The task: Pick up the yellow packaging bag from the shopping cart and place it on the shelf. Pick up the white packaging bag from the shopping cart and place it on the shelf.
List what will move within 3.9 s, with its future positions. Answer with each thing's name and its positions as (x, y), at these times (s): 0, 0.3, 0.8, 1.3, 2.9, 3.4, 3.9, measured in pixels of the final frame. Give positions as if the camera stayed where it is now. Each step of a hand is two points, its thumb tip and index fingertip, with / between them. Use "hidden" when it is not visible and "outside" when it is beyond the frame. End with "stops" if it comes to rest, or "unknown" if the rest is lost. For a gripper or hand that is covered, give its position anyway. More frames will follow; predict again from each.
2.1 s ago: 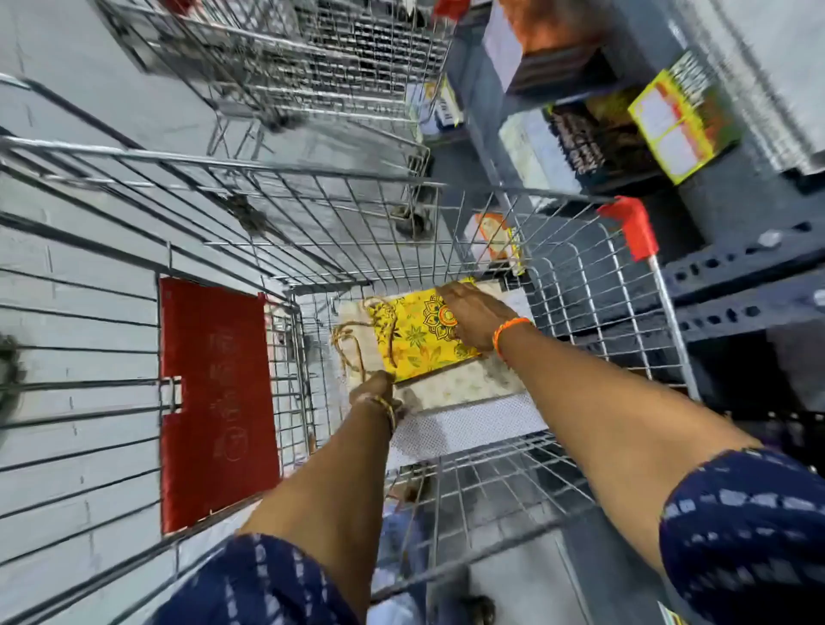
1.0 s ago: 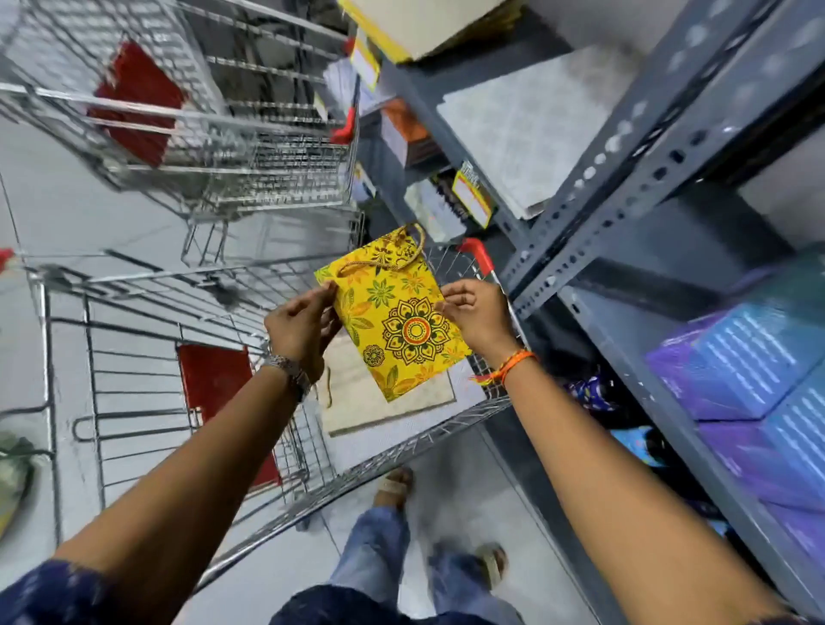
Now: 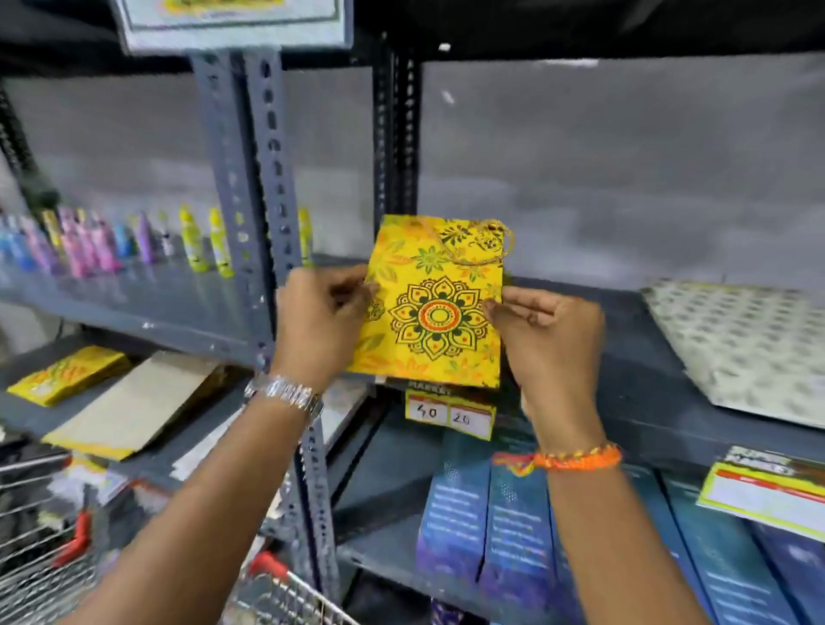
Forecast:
yellow floral paper bag: (433, 302) (455, 292) (453, 304) stops
cream-white leaf-patterned paper bag: hidden hidden hidden hidden outside outside (267, 456)
left hand: (378, 284)/(376, 283) (404, 273)/(415, 280) (401, 281)/(400, 304) (233, 447)/(233, 408) outside outside (152, 498)/(162, 473)
right hand: (483, 300)/(491, 296) (500, 292)/(506, 296) (500, 300)/(512, 317) (362, 370)/(372, 322) outside outside (399, 449)/(393, 418)

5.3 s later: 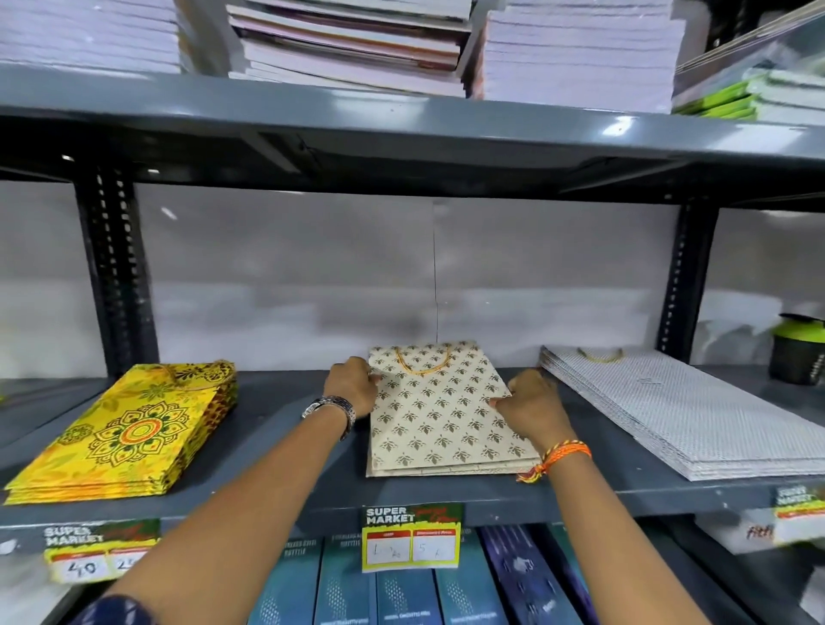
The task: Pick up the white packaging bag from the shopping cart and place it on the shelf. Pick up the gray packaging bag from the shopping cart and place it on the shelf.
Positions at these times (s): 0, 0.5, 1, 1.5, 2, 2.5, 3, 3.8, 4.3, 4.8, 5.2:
cream-white leaf-patterned paper bag: (441, 407) (458, 403) stops
gray dotted paper bag: outside outside outside outside outside outside outside (77, 544) (557, 423) (677, 399) (684, 402)
left hand: (373, 376)/(369, 382) (317, 351)/(313, 329) outside unknown
right hand: (493, 402)/(516, 408) (414, 356)/(435, 319) outside outside outside outside outside (197, 430)/(149, 396) (659, 366)/(660, 354) (725, 362)/(750, 363) (726, 375)/(744, 382)

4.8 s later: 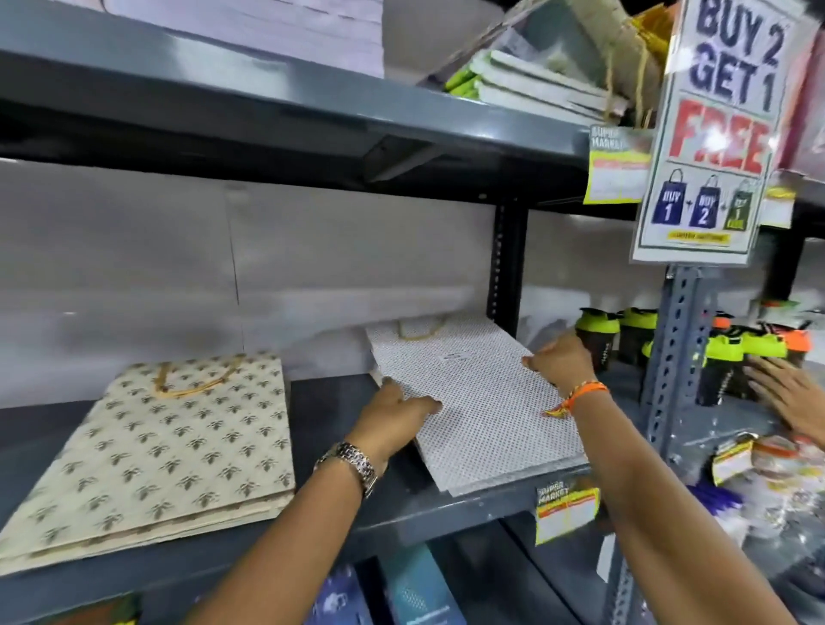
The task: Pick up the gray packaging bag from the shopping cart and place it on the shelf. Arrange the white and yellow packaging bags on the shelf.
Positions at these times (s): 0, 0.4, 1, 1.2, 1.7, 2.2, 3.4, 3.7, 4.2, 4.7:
cream-white leaf-patterned paper bag: (174, 445) (174, 445) (174, 445) (174, 445) (174, 445) (187, 443) (199, 436) (227, 425) stops
left hand: (445, 399)/(416, 390) (480, 411)/(408, 377) (481, 472)/(436, 391) (481, 475)/(439, 393) (376, 461)/(342, 361) (38, 574)/(62, 470) outside outside outside outside
right hand: (519, 359)/(541, 358) (517, 372)/(532, 378) (580, 456)/(567, 404) (586, 454)/(572, 409) (532, 446)/(527, 375) (247, 510)/(268, 448) (232, 500)/(260, 441) outside outside outside

